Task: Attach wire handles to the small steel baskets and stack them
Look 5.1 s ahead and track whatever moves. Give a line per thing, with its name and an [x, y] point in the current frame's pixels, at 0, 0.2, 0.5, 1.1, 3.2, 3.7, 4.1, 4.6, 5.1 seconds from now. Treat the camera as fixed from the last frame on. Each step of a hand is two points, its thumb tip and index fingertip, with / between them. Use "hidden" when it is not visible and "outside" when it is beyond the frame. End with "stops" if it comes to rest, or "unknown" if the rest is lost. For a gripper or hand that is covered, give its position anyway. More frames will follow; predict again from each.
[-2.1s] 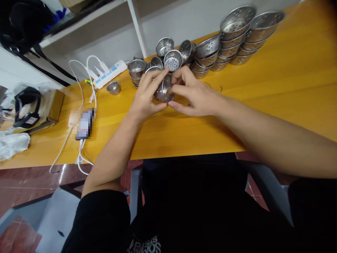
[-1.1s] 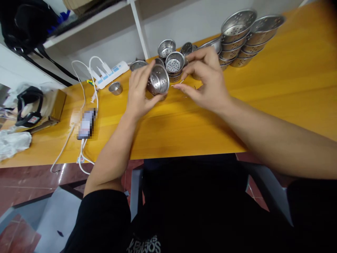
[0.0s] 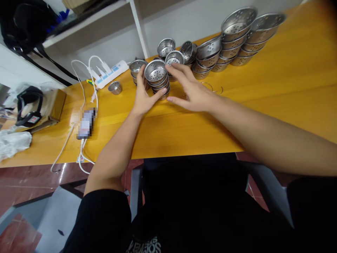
small perforated steel basket: [156, 72] [158, 75] [164, 80] [166, 81] [104, 82] stops
stack of small steel baskets: [160, 86] [161, 88] [165, 91] [166, 93] [112, 93] stops
small perforated steel basket: [115, 88] [115, 88] [115, 88] [115, 88] hidden hidden [102, 43] [169, 86] [168, 91]
left hand: [162, 88]/[145, 61] [167, 98]/[158, 68] [172, 99]/[164, 73] [173, 99]/[167, 75] unknown
right hand: [165, 104]/[162, 65] [165, 100]/[159, 64] [163, 103]/[151, 84] [164, 100]/[158, 95] [171, 95]/[165, 80] [171, 95]/[164, 79] [172, 92]/[166, 73] [172, 99]/[167, 93] [168, 108]/[166, 99]

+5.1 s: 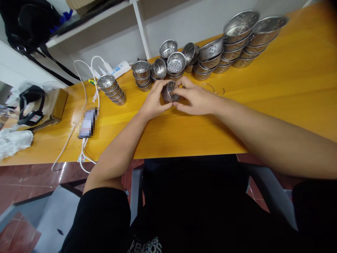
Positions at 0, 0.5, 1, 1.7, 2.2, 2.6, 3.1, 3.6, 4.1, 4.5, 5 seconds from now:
small perforated steel basket: [170, 92] [169, 93] [169, 95] [172, 93] [165, 96] [163, 99] stops
small perforated steel basket: [141, 69] [141, 69] [141, 69] [141, 69] [141, 69] [141, 69] [139, 68] [169, 82] [171, 90] [168, 93] [167, 92]
left hand: [176, 105]/[172, 82] [173, 106]/[172, 84] [172, 106]/[173, 86] [173, 103]/[172, 86] [170, 102]/[164, 85] [145, 80]/[142, 63] [137, 78]/[137, 75] [167, 96]/[165, 85] [175, 105]/[171, 77] [175, 107]/[173, 81] [172, 107]/[170, 81]
right hand: [169, 109]/[167, 100] [170, 107]/[168, 101] [167, 101]/[179, 99] [168, 98]/[181, 94] [188, 96]/[197, 93] [181, 96]/[190, 93] [179, 97]/[185, 93] [170, 96]/[165, 82] [168, 108]/[164, 97] [170, 107]/[167, 102] [170, 104]/[169, 97]

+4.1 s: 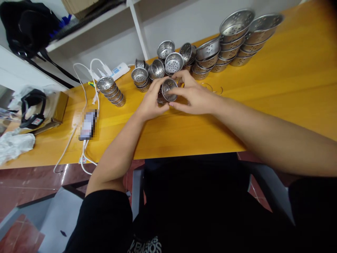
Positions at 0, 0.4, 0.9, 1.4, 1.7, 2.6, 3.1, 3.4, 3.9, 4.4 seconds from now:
small perforated steel basket: [168, 90] [166, 93] [165, 92] [165, 92] [165, 92] [160, 92] [160, 92] [163, 94] stops
small perforated steel basket: [140, 75] [140, 75] [140, 75] [140, 75] [140, 75] [140, 75] [140, 75] [139, 75] [143, 71] [164, 85]
left hand: [174, 105]/[169, 77] [174, 107]/[172, 81] [170, 107]/[168, 82] [171, 107]/[168, 82] [171, 106]/[167, 82] [166, 102]/[158, 82] [164, 100]/[157, 82] [143, 89]/[141, 76] [143, 82]/[140, 77] [168, 101]/[158, 68]
right hand: [166, 108]/[163, 98] [169, 107]/[166, 103] [169, 104]/[168, 97] [166, 104]/[168, 98] [167, 102]/[172, 97] [176, 101]/[178, 97] [176, 103]/[177, 100] [176, 103]/[178, 99] [172, 95]/[168, 84] [170, 98]/[164, 92]

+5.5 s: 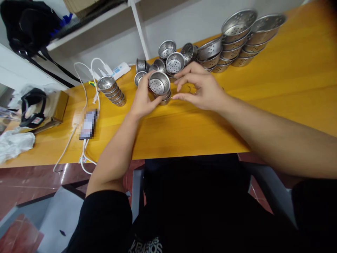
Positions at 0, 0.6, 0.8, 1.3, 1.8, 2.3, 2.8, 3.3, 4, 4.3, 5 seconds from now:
small perforated steel basket: [159, 84] [156, 85] [160, 87] [162, 88] [161, 88] [160, 86] [162, 89] [164, 90] stops
small perforated steel basket: [140, 79] [140, 79] [140, 79] [140, 79] [140, 79] [140, 79] [140, 79] [142, 79] [138, 70] [168, 83] [165, 84]
left hand: [163, 99]/[155, 70] [157, 98]/[152, 74] [164, 102]/[157, 76] [165, 103]/[160, 77] [167, 103]/[161, 76] [162, 100]/[158, 75] [167, 104]/[162, 77] [149, 88]/[143, 81] [147, 83]/[127, 64] [171, 99]/[162, 71] [168, 98]/[170, 76]
right hand: [170, 100]/[170, 90] [175, 102]/[175, 91] [170, 104]/[163, 85] [170, 105]/[160, 87] [169, 106]/[160, 88] [171, 103]/[165, 79] [170, 106]/[166, 91] [170, 103]/[170, 93] [172, 94]/[168, 78] [168, 105]/[160, 83] [166, 102]/[164, 84]

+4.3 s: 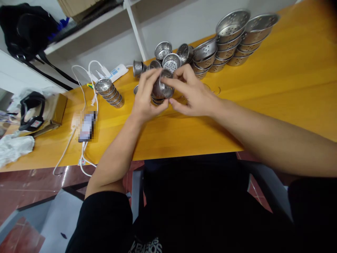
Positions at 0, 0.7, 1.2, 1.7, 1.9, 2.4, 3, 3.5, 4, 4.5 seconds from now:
small perforated steel basket: [164, 84] [161, 85] [158, 83] [150, 80] [154, 83] [158, 86] [160, 86] [164, 85] [165, 86] [168, 84]
small perforated steel basket: [136, 91] [136, 91] [136, 91] [136, 91] [136, 91] [136, 91] [136, 91] [136, 91] [140, 91] [137, 75]
left hand: [168, 100]/[159, 73] [165, 98]/[166, 77] [166, 96]/[156, 72] [159, 85]/[142, 67] [165, 90]/[150, 71] [169, 96]/[158, 79] [168, 102]/[158, 74] [169, 103]/[163, 84] [146, 93]/[132, 78] [148, 84]/[129, 67]
right hand: [165, 106]/[157, 84] [163, 103]/[161, 85] [167, 97]/[167, 92] [173, 99]/[172, 85] [167, 102]/[161, 75] [163, 105]/[154, 81] [164, 99]/[152, 94] [164, 102]/[159, 96] [165, 103]/[159, 75] [167, 98]/[160, 72]

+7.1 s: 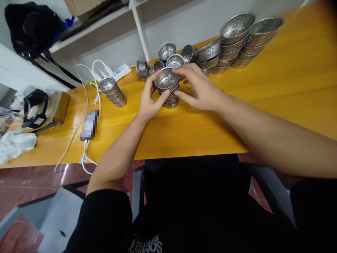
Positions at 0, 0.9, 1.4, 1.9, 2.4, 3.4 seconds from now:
small perforated steel basket: [171, 105] [171, 104] hidden hidden hidden [140, 95]
small perforated steel basket: [171, 102] [169, 100] hidden hidden hidden [138, 91]
small perforated steel basket: [172, 98] [168, 95] hidden hidden hidden [136, 87]
small perforated steel basket: [172, 92] [167, 90] hidden hidden hidden [134, 82]
small perforated steel basket: [167, 79] [165, 79] [129, 74] stops
small perforated steel basket: [175, 62] [175, 62] [175, 62] [175, 62] [175, 62] [162, 77]
left hand: [165, 95]/[161, 71] [173, 105]/[163, 80] [144, 93]/[132, 82] [150, 85]/[121, 76] [160, 87]/[132, 61] [170, 96]/[155, 69]
right hand: [172, 99]/[165, 71] [176, 99]/[172, 61] [176, 99]/[170, 75] [176, 99]/[169, 76] [176, 97]/[171, 75] [169, 104]/[159, 91]

